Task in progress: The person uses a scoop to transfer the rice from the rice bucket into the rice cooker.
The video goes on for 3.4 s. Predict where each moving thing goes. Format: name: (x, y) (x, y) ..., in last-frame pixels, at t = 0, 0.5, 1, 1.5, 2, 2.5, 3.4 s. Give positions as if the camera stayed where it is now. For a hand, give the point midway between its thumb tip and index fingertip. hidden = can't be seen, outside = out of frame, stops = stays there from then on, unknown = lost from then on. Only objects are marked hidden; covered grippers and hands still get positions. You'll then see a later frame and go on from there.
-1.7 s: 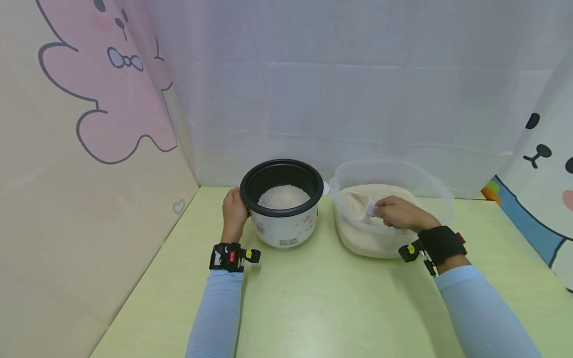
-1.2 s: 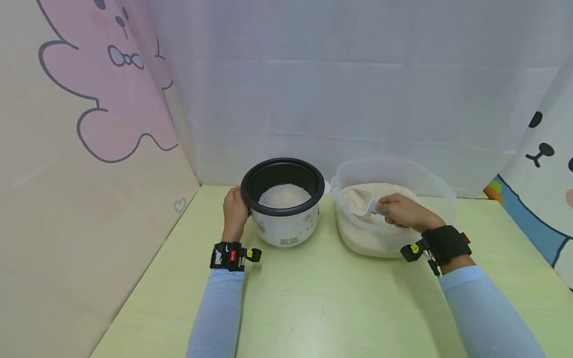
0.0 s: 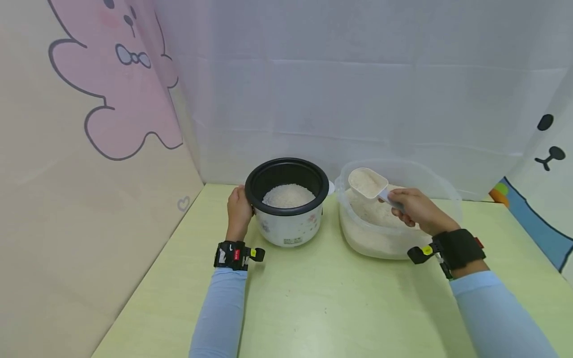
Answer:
white plastic rice scoop: (370, 185) (365, 170) (339, 160) (320, 162) (318, 159) (307, 163) (297, 158)
right hand: (384, 197) (374, 182) (345, 182) (325, 178) (323, 176) (312, 181) (305, 174)

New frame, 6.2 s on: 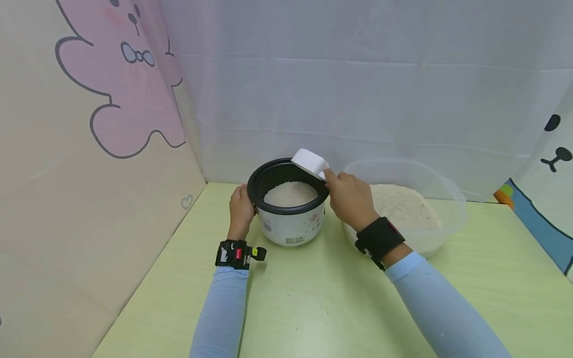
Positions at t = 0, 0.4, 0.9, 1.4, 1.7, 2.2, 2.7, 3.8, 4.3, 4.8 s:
white plastic rice scoop: (311, 164) (329, 150) (376, 161) (401, 184) (408, 187) (405, 199) (401, 208) (381, 216) (380, 210) (380, 208)
right hand: (326, 180) (341, 172) (384, 182) (412, 200) (422, 208) (425, 215) (414, 220) (394, 224) (394, 216) (395, 214)

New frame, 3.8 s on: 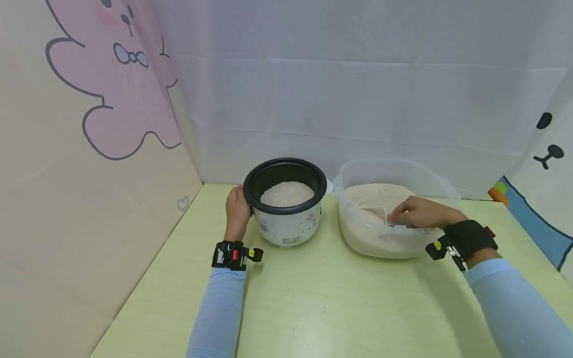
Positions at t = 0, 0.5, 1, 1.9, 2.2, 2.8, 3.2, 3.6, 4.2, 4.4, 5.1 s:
white plastic rice scoop: (377, 215) (376, 209) (375, 207) (377, 187) (372, 169) (332, 153) (319, 157) (314, 154) (307, 159) (303, 162) (289, 161)
right hand: (389, 223) (389, 215) (391, 213) (396, 197) (385, 183) (343, 168) (329, 172) (323, 167) (315, 172) (311, 175) (300, 176)

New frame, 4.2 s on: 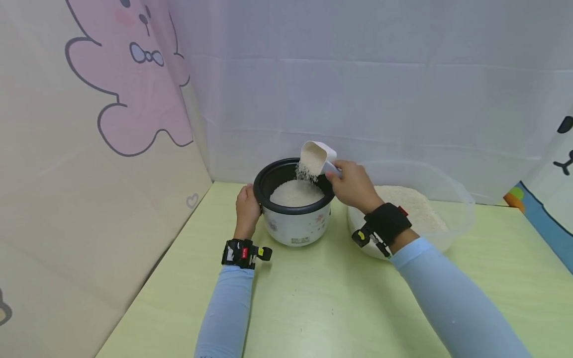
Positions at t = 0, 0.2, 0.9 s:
white plastic rice scoop: (318, 159) (313, 162) (299, 161)
right hand: (325, 172) (322, 175) (310, 176)

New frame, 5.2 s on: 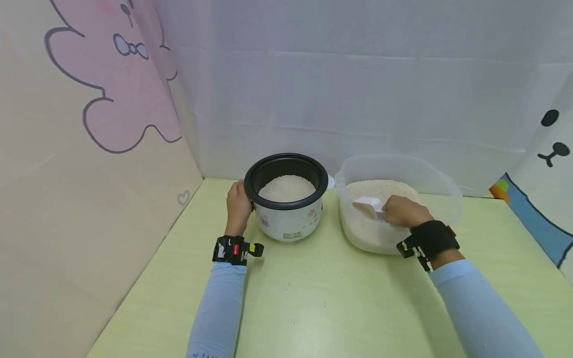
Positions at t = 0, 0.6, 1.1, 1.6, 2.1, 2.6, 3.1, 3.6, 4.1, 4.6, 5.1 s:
white plastic rice scoop: (369, 207) (367, 211) (368, 208) (366, 203) (367, 199) (367, 196) (369, 190) (373, 176) (357, 158) (328, 154) (324, 151)
right hand: (386, 218) (383, 218) (384, 214) (380, 208) (381, 205) (385, 204) (386, 199) (390, 185) (370, 179) (342, 165) (339, 170)

